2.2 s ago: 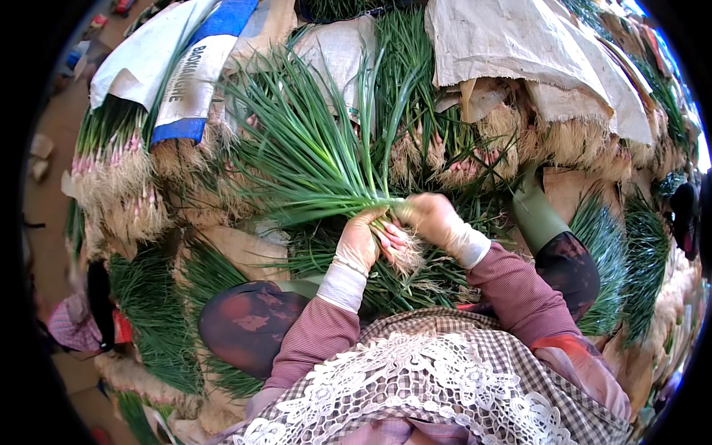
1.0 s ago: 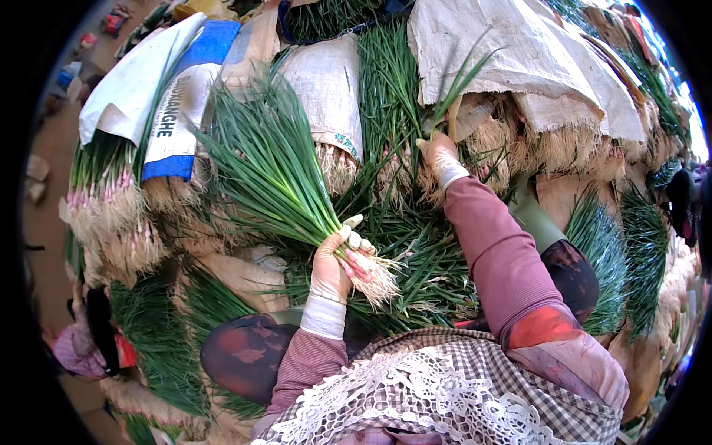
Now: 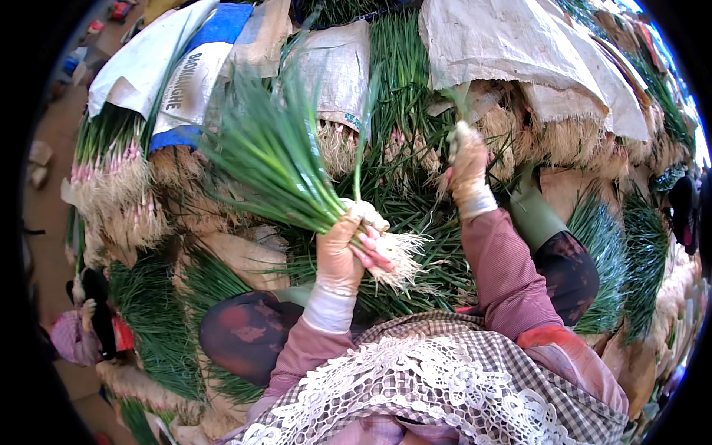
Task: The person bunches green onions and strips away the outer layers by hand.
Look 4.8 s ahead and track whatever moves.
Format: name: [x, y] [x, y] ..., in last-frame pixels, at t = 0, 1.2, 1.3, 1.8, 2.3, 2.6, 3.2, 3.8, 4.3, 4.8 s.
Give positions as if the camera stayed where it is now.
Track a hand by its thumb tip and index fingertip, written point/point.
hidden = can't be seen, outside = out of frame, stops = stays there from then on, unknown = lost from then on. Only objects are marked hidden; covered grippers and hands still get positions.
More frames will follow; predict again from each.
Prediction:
large bunch of green onions: [298, 180] [317, 177] [316, 174] [310, 169] [339, 154] [327, 163] [335, 156] [324, 142] [341, 176] [210, 237]
small bunch of green onions: hidden [398, 145] [404, 144] [420, 118] [444, 108] [535, 125] [665, 259] [621, 306] hidden hidden
left hand: [356, 210]/[359, 212] [382, 215]/[388, 220] [381, 212]/[385, 218] [384, 216]/[382, 225] [407, 226]/[407, 226] [368, 200]/[373, 200] [361, 188]/[369, 190] [345, 184]/[357, 177] [390, 239]/[398, 221] [295, 289]/[294, 240]
right hand: [455, 127]/[451, 132] [383, 185]/[381, 196] [393, 184]/[389, 188] [416, 160]/[410, 168] [448, 156]/[436, 153] [529, 161]/[516, 149] [653, 275]/[647, 269] [617, 298]/[614, 295] [430, 213]/[414, 194] [421, 249]/[413, 229]

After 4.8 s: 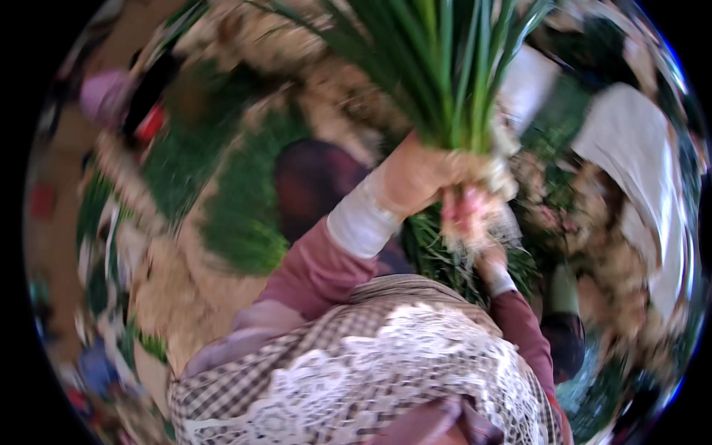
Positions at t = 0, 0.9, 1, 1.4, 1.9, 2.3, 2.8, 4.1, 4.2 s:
large bunch of green onions: [451, 78] [252, 234] [251, 233] [250, 234] hidden hidden hidden hidden hidden
left hand: [496, 171]/[504, 143] [291, 250]/[297, 246] [289, 245]/[296, 240] [286, 248]/[288, 252] [294, 213]/[296, 190] [287, 232]/[273, 217] [310, 218]/[305, 226] [305, 216]/[315, 218] [299, 222]/[309, 223]

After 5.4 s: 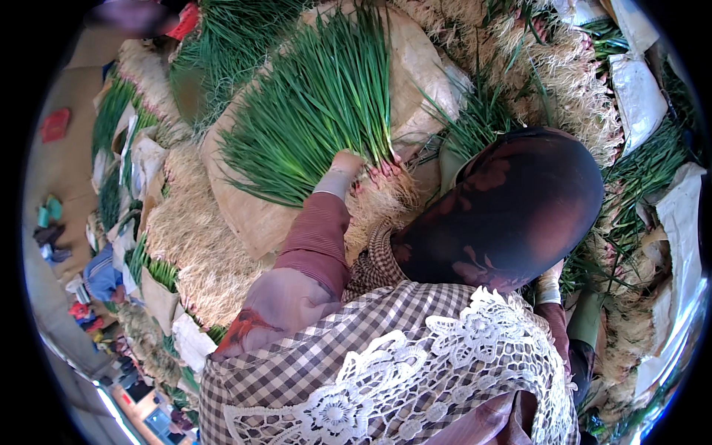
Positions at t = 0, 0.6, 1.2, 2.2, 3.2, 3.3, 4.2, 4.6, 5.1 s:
small bunch of green onions: hidden hidden hidden hidden hidden hidden [422, 3] [550, 18] hidden
left hand: [360, 159]/[357, 158] [380, 132]/[383, 137] [380, 149]/[371, 149] [372, 158]/[372, 156] [382, 159]/[375, 163] [381, 160]/[375, 163] [519, 29]/[516, 20] [643, 134]/[646, 130] [473, 137]/[480, 135]
right hand: [541, 245]/[545, 236] [542, 247]/[547, 237] [544, 249]/[551, 241] [543, 251]/[548, 244] [539, 253]/[545, 244] [539, 254]/[545, 244] [662, 212]/[658, 184] [654, 157]/[662, 107] [683, 123]/[677, 114]

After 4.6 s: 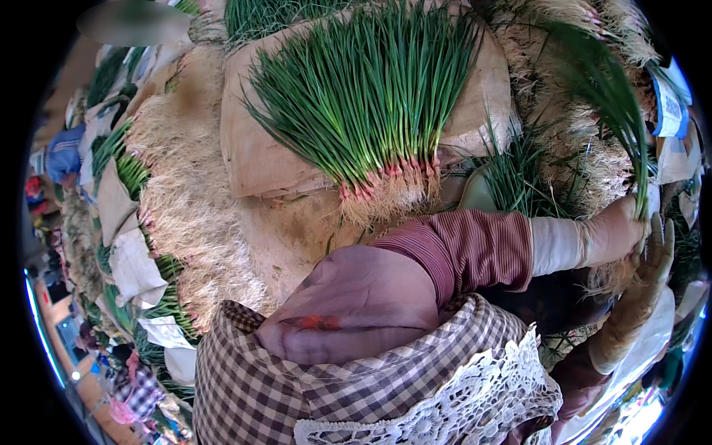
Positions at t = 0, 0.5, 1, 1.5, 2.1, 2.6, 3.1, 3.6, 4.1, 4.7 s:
small bunch of green onions: [625, 133] [677, 179] hidden hidden hidden hidden hidden hidden hidden [640, 302]
left hand: [645, 233]/[647, 231] [534, 179]/[533, 179] [337, 166]/[336, 172] [320, 164]/[319, 162] [363, 163]/[349, 159] [347, 168]/[344, 165] [358, 150]/[354, 154] [356, 156]/[347, 153] [349, 133]/[357, 138] [644, 270]/[635, 272]
right hand: [650, 248]/[665, 223] [669, 239]/[666, 231] [584, 290]/[579, 288] [563, 289]/[557, 287] [566, 296]/[560, 293] [564, 296]/[558, 293] [561, 297]/[556, 294] [562, 297]/[556, 295] [571, 294]/[565, 291] [617, 318]/[611, 304]

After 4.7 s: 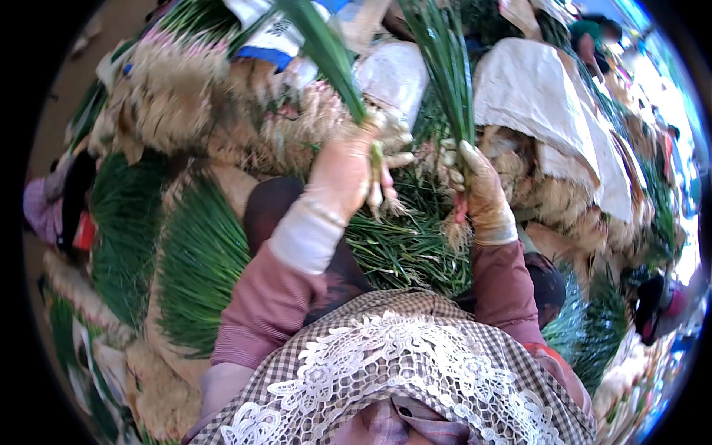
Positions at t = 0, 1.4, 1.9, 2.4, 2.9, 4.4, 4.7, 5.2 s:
small bunch of green onions: [454, 106] [472, 154] [490, 161] [515, 142] [514, 146] [692, 253] [689, 253] [678, 224]
left hand: [368, 121]/[386, 125] [486, 202]/[495, 199] [507, 211]/[515, 209] [511, 220]/[516, 219] [509, 212]/[513, 210] [484, 174]/[492, 180] [480, 175]/[488, 180] [475, 173]/[483, 179]
right hand: [460, 144]/[443, 149] [493, 231]/[486, 227] [492, 243]/[482, 241] [489, 236]/[484, 228] [479, 235]/[474, 226] [656, 265]/[659, 266] [654, 267]/[657, 265] [660, 263]/[661, 252]

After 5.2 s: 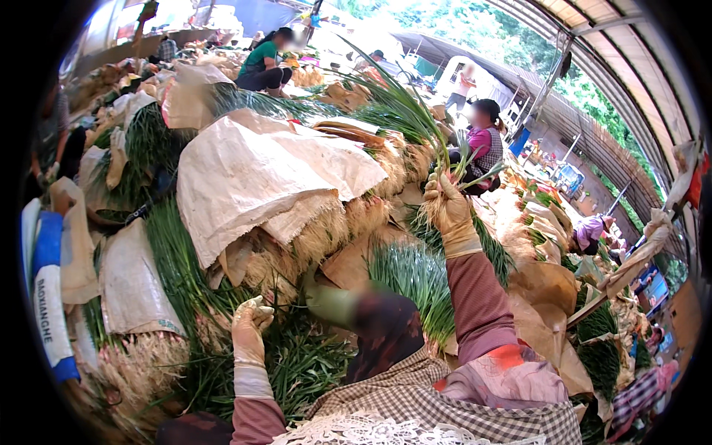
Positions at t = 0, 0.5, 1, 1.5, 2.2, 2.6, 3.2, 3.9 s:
small bunch of green onions: [434, 133] [424, 132] [298, 238] [228, 270] [328, 278] [438, 231] [467, 260] hidden
left hand: [250, 303]/[260, 299] [253, 302]/[263, 299] [292, 312]/[298, 285] [289, 309]/[296, 308] [340, 352]/[347, 349] [265, 299]/[275, 293] [246, 300]/[255, 297] [230, 328]/[237, 325]
right hand: [448, 176]/[439, 169] [436, 186]/[433, 179] [322, 308]/[319, 304] [322, 346]/[319, 329] [323, 316]/[315, 314] [430, 213]/[431, 209] [470, 233]/[469, 230] [455, 302]/[445, 289]

